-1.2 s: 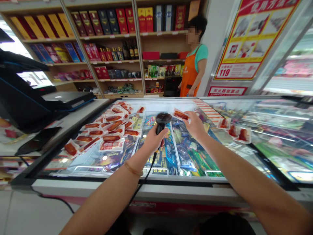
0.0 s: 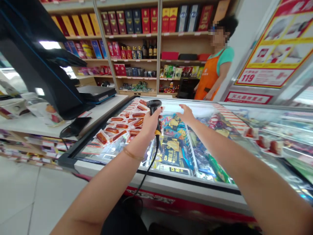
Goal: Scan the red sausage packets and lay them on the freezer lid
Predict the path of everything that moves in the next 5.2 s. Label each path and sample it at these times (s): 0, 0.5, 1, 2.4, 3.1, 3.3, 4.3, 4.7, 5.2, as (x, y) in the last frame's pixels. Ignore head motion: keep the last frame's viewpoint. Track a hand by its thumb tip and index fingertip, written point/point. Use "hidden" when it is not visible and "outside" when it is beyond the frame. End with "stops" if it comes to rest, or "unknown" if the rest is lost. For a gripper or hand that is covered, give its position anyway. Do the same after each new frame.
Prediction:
black handheld barcode scanner: (154, 109) (188, 123) (186, 126) (200, 129) (176, 114) (154, 106) (201, 129) (192, 126) (193, 128)
red sausage packet: (250, 133) hidden hidden (219, 120) (193, 122) (175, 118) (160, 118) stops
red sausage packet: (261, 142) (261, 142) (261, 142) (261, 142) (261, 142) (261, 142) (232, 133) (222, 130) (227, 130)
red sausage packet: (274, 147) (274, 147) (274, 147) (274, 147) (274, 147) (274, 147) hidden hidden (236, 139)
left hand: (162, 108)/(159, 113) (197, 123)/(190, 127) (196, 128)/(188, 131) (203, 139)/(199, 137) (185, 117)/(179, 120) (165, 109)/(159, 113) (211, 137)/(203, 137) (202, 131)/(195, 133) (203, 133)/(196, 134)
right hand: (177, 113)/(178, 106) (230, 128)/(241, 122) unknown

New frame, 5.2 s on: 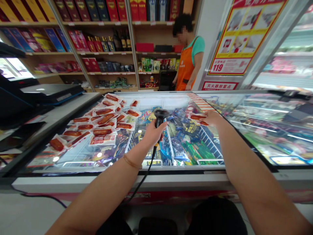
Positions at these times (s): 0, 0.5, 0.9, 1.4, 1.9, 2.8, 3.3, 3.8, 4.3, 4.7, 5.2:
black handheld barcode scanner: (160, 118) (160, 118) (161, 118) (165, 116) (165, 116) (107, 104) (152, 109) (159, 115) (163, 115) stops
red sausage packet: (198, 117) (186, 109) (188, 112) (182, 106) (181, 106) (135, 109) stops
red sausage packet: (204, 123) (216, 126) (216, 126) (216, 126) (216, 126) (216, 126) (216, 126) (194, 123) (190, 113) (187, 107) (186, 107)
left hand: (169, 121)/(164, 124) (169, 122)/(163, 124) (169, 122)/(164, 125) (172, 124)/(168, 125) (171, 125)/(167, 125) (117, 105)/(114, 111) (160, 112)/(155, 115) (167, 121)/(162, 123) (168, 124)/(164, 125) (168, 126)/(165, 125) (168, 127)/(166, 126)
right hand: (199, 120)/(202, 118) (187, 113)/(186, 109) (190, 114)/(189, 112) (186, 110)/(186, 104) (184, 110)/(184, 105) (141, 108)/(142, 104) (190, 117)/(190, 112) (190, 122)/(191, 121) (188, 116)/(188, 112) (187, 112)/(187, 105) (186, 112)/(186, 105)

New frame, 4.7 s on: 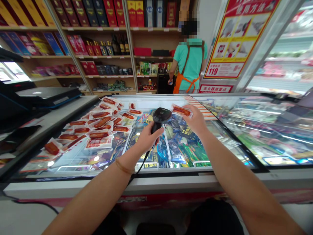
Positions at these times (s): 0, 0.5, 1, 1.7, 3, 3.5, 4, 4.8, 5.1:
black handheld barcode scanner: (160, 119) (161, 119) (161, 120) (104, 114) (173, 125) (172, 129) (182, 120) (187, 116) (188, 118)
red sausage packet: (135, 112) (135, 112) (135, 112) (135, 112) (135, 112) (135, 112) (135, 112) (159, 123) (166, 126)
red sausage packet: (182, 110) (181, 110) (181, 111) (144, 112) (135, 112) stops
left hand: (163, 129)/(161, 128) (164, 130)/(162, 128) (164, 131)/(162, 130) (112, 113)/(112, 119) unknown
right hand: (183, 115)/(182, 108) (182, 115)/(182, 108) (182, 115)/(182, 108) (146, 114)/(145, 109) (173, 145)/(167, 138) (174, 142)/(169, 139) (178, 127)/(176, 129) (182, 121)/(180, 123) (186, 120)/(181, 122)

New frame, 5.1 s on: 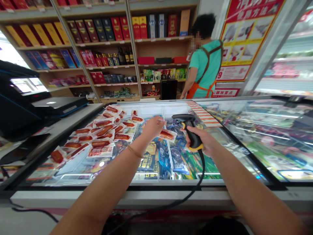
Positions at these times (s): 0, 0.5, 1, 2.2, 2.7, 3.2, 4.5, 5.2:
black handheld barcode scanner: (189, 126) (186, 127) (184, 134) (175, 143) (232, 127) (242, 125) (190, 126) (189, 126)
red sausage packet: (167, 134) (169, 141) (158, 125) (157, 121) (193, 119) (207, 115) stops
red sausage packet: (137, 119) (137, 119) (137, 119) (137, 119) (137, 119) (137, 119) hidden (158, 122)
left hand: (164, 123)/(162, 122) (166, 143)/(168, 135) (153, 125)/(152, 125) (151, 121)/(151, 121) (186, 116)/(186, 117) (198, 114)/(196, 110) unknown
right hand: (187, 128)/(182, 130) (183, 132)/(179, 132) (178, 139)/(181, 145) (168, 151)/(173, 152) (222, 131)/(228, 134) (233, 128)/(238, 129) (185, 127)/(184, 126) (184, 128)/(183, 128)

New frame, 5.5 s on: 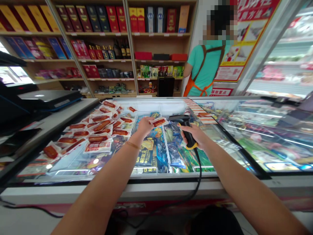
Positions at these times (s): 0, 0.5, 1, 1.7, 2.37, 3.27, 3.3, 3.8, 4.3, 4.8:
black handheld barcode scanner: (184, 125) (180, 128) (179, 129) (179, 130) (237, 125) (197, 124) (197, 123) (199, 123) (192, 127) (188, 129)
red sausage packet: (159, 122) (157, 121) (155, 118) (154, 117) hidden (207, 122) stops
red sausage packet: (132, 109) (132, 109) (132, 109) (132, 109) (132, 109) (132, 109) (132, 109) (152, 114) (161, 120) (161, 118)
right hand: (179, 127)/(179, 128) (176, 131)/(177, 132) (175, 133)/(178, 135) (174, 133)/(178, 136) (230, 127)/(233, 129) (191, 125)/(193, 127) (191, 125)/(194, 127) (192, 124)/(196, 126) (187, 129)/(188, 130) (183, 133)/(187, 134)

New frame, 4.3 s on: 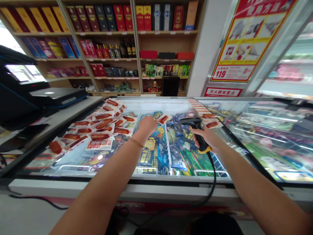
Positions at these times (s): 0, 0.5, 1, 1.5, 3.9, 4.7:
black handheld barcode scanner: (196, 128) (191, 131) (187, 131) (186, 131) (199, 123) (199, 122)
red sausage packet: (129, 119) (129, 119) (129, 119) (129, 119) (129, 119) (169, 125)
red sausage packet: (163, 119) (164, 117) (165, 115) (165, 116) (211, 115) (211, 115)
left hand: (158, 119)/(154, 121) (159, 120)/(158, 120) (158, 117)/(159, 118) (158, 117)/(159, 118) (148, 122)/(146, 119) (171, 115)/(171, 113)
right hand: (190, 130)/(192, 132) (186, 134)/(190, 136) (182, 137)/(185, 138) (182, 138)/(183, 137) (191, 124)/(195, 126) (192, 123)/(195, 125)

